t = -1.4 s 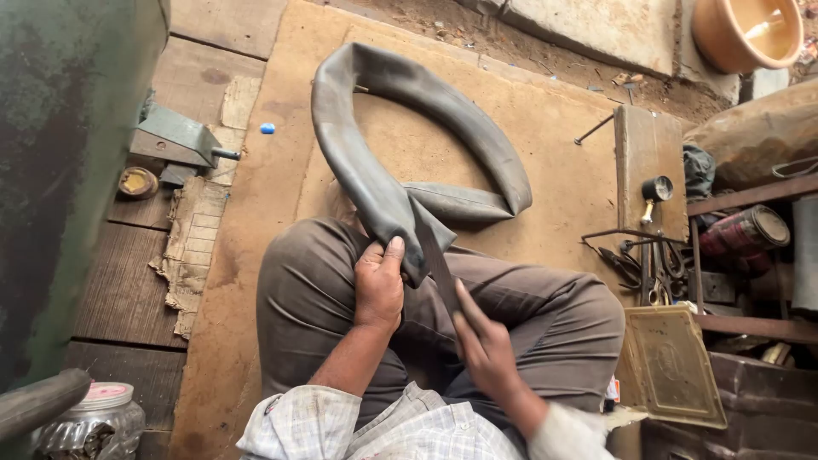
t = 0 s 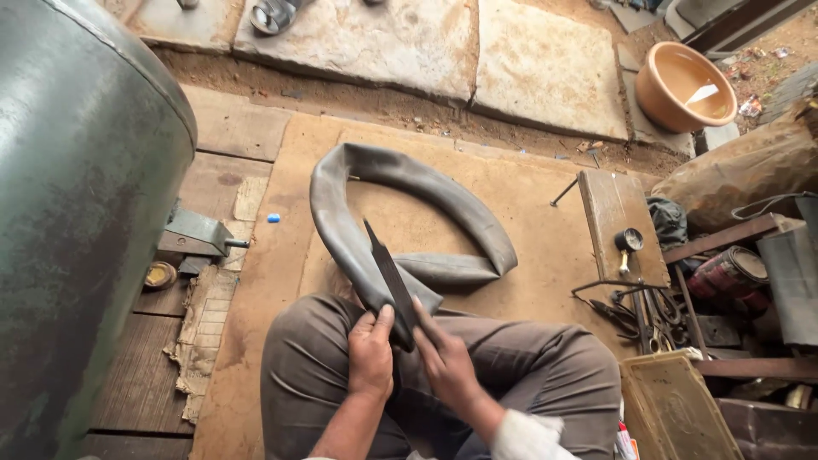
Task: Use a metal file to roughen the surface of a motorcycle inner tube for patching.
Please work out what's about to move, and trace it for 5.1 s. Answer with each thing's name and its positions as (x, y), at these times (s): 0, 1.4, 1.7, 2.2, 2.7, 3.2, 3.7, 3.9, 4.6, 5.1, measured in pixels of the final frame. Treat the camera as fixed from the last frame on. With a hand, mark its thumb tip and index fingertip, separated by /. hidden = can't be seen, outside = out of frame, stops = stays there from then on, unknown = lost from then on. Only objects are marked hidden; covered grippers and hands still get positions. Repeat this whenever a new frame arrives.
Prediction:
long dark metal file: (394, 281) (428, 311) (400, 281) (402, 273) (406, 279) (476, 325) (554, 296) (510, 300) (455, 358) (417, 288)
left hand: (386, 307)/(400, 310) (391, 302)/(401, 308) (389, 302)/(403, 305) (387, 302)/(400, 308) (390, 302)/(402, 305) (386, 301)/(400, 304) (382, 304)/(396, 307) (416, 326)/(409, 312) (417, 333)/(415, 325) (411, 332)/(410, 320)
right hand: (417, 334)/(415, 299) (451, 367)/(450, 332) (421, 335)/(420, 299) (422, 328)/(424, 292) (427, 333)/(428, 295) (477, 357)/(478, 328) (559, 306)/(543, 281) (517, 330)/(497, 323) (484, 406)/(480, 363) (438, 334)/(436, 298)

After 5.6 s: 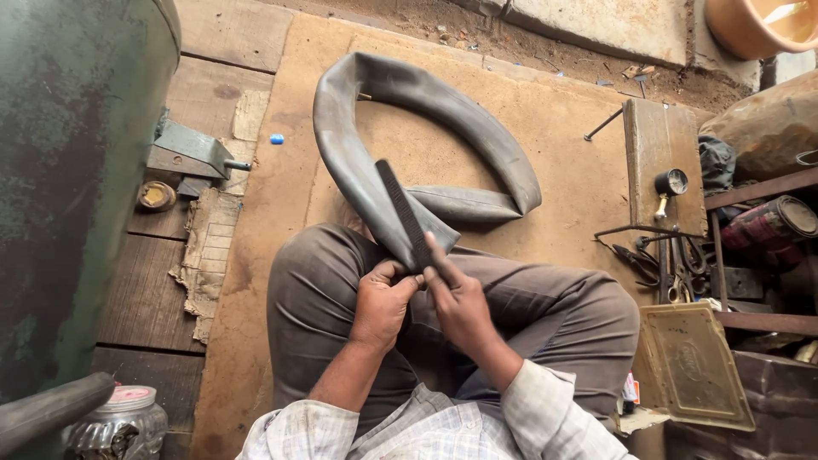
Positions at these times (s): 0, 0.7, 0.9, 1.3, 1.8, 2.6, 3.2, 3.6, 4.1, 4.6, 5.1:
grey rubber inner tube: (349, 167) (347, 164) (347, 160) (351, 163) (351, 167) (351, 161) (354, 163) (352, 165) (355, 164) (354, 155) (373, 124)
long dark metal file: (406, 217) (435, 233) (456, 300) (440, 244) (430, 216) (457, 297) (463, 303) (438, 213) (419, 205) (499, 285) (443, 261)
left hand: (420, 276)/(421, 272) (422, 278)/(422, 269) (424, 277)/(424, 266) (423, 279)/(426, 266) (424, 279)/(425, 261) (425, 278)/(426, 263) (428, 280)/(429, 263) (425, 280)/(428, 260) (427, 278)/(431, 260) (403, 230)/(416, 235) (402, 186)/(416, 172)
right hand: (427, 273)/(430, 234) (453, 283)/(454, 246) (476, 347)/(474, 307) (458, 297)/(458, 257) (443, 270)/(449, 230) (477, 344)/(476, 305) (484, 351)/(483, 311) (455, 265)/(459, 226) (440, 258)/(441, 219) (505, 313)/(496, 313) (433, 232)/(426, 236)

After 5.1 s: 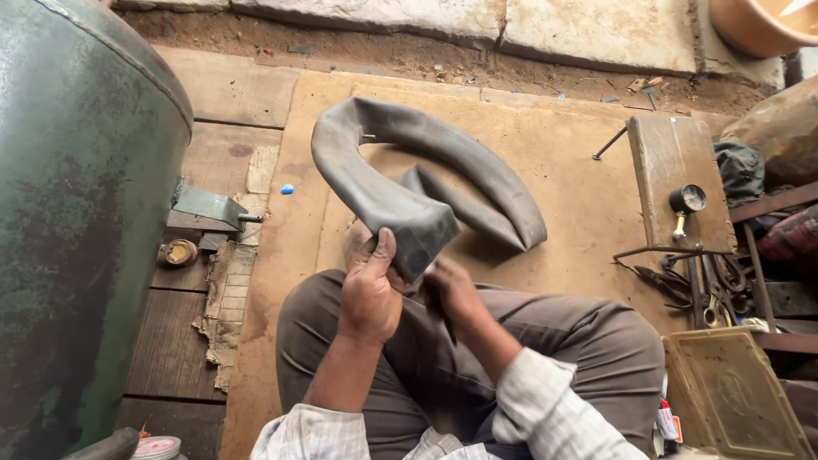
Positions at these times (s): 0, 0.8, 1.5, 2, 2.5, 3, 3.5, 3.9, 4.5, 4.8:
grey rubber inner tube: (349, 176) (339, 213) (333, 216) (337, 213) (335, 206) (332, 212) (334, 215) (332, 207) (335, 210) (335, 214)
long dark metal file: (437, 296) (477, 275) (429, 294) (436, 285) (450, 309) (414, 251) (399, 229) (426, 296) (430, 295) (420, 258)
left hand: (381, 231)/(394, 216) (382, 273)/(400, 273) (381, 271)/(402, 268) (405, 291)/(406, 277) (410, 297)/(410, 283) (408, 301)/(409, 281) (408, 297)/(407, 278) stops
right hand: (426, 268)/(419, 272) (490, 330)/(481, 309) (452, 341)/(449, 321) (468, 350)/(458, 330) (488, 373)/(484, 335) (445, 315)/(446, 278) (422, 288)/(423, 252) (454, 358)/(452, 319) (458, 354)/(455, 317) (449, 315)/(448, 279)

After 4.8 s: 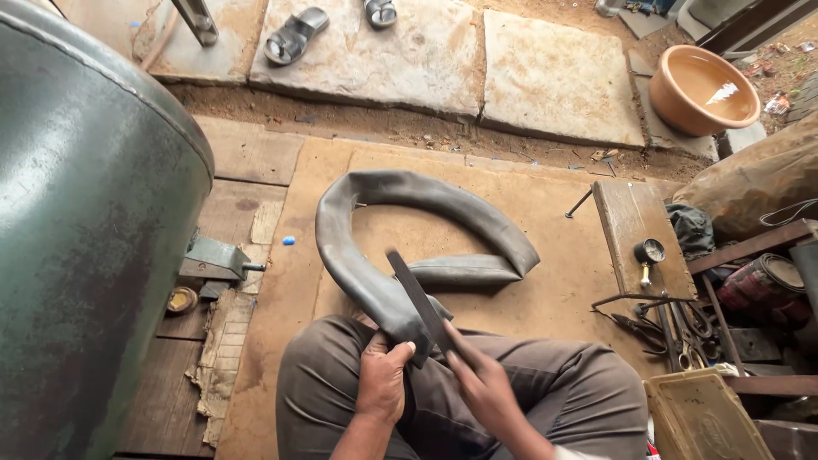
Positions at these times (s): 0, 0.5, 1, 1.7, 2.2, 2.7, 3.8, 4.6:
long dark metal file: (419, 302) (406, 278) (409, 307) (406, 285) (418, 316) (441, 358) (446, 365) (412, 321)
left hand: (410, 343)/(411, 315) (413, 344)/(412, 320) (413, 344)/(415, 322) (413, 346)/(413, 328) (413, 345)/(414, 323) (412, 346)/(414, 323) (413, 345)/(417, 325) (412, 345)/(416, 331)
right hand: (448, 356)/(446, 321) (432, 336)/(432, 302) (439, 362)/(437, 326) (435, 346)/(432, 311) (447, 376)/(445, 337) (473, 419)/(467, 379) (480, 426)/(472, 391) (440, 378)/(437, 341)

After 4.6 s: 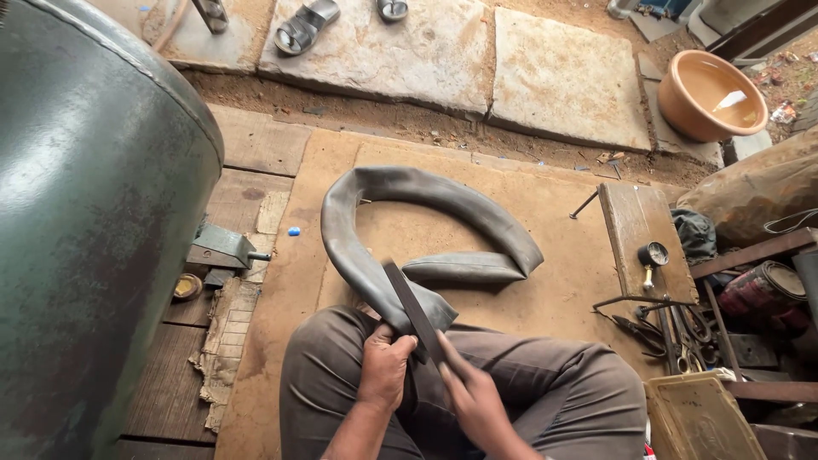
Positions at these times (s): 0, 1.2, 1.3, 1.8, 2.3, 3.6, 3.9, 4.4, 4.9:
long dark metal file: (415, 314) (427, 328) (410, 295) (430, 340) (448, 364) (445, 360) (416, 282) (416, 299) (439, 343)
right hand: (441, 371)/(440, 334) (452, 387)/(449, 351) (437, 348)/(437, 313) (455, 394)/(451, 356) (487, 434)/(478, 396) (479, 421)/(477, 382) (440, 337)/(439, 304) (439, 347)/(437, 312) (466, 400)/(460, 366)

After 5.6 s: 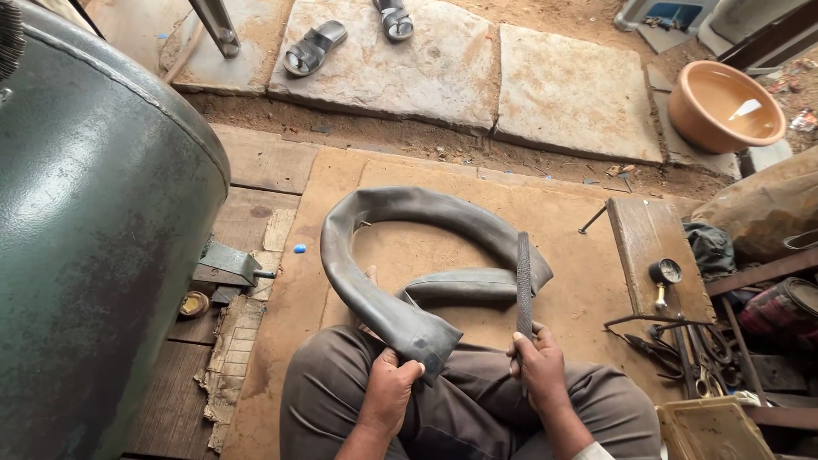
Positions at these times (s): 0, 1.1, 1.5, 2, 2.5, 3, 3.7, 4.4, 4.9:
long dark metal file: (524, 296) (520, 268) (466, 341) (442, 355) (444, 353) (451, 348) (441, 333) (454, 371) (427, 315)
right hand: (517, 332)/(517, 324) (517, 323)/(521, 300) (484, 398)/(482, 381) (457, 409)/(461, 399) (469, 399)/(451, 390) (481, 404)/(474, 372) (472, 388)/(463, 357) (494, 429)/(485, 394) (456, 368)/(449, 339)

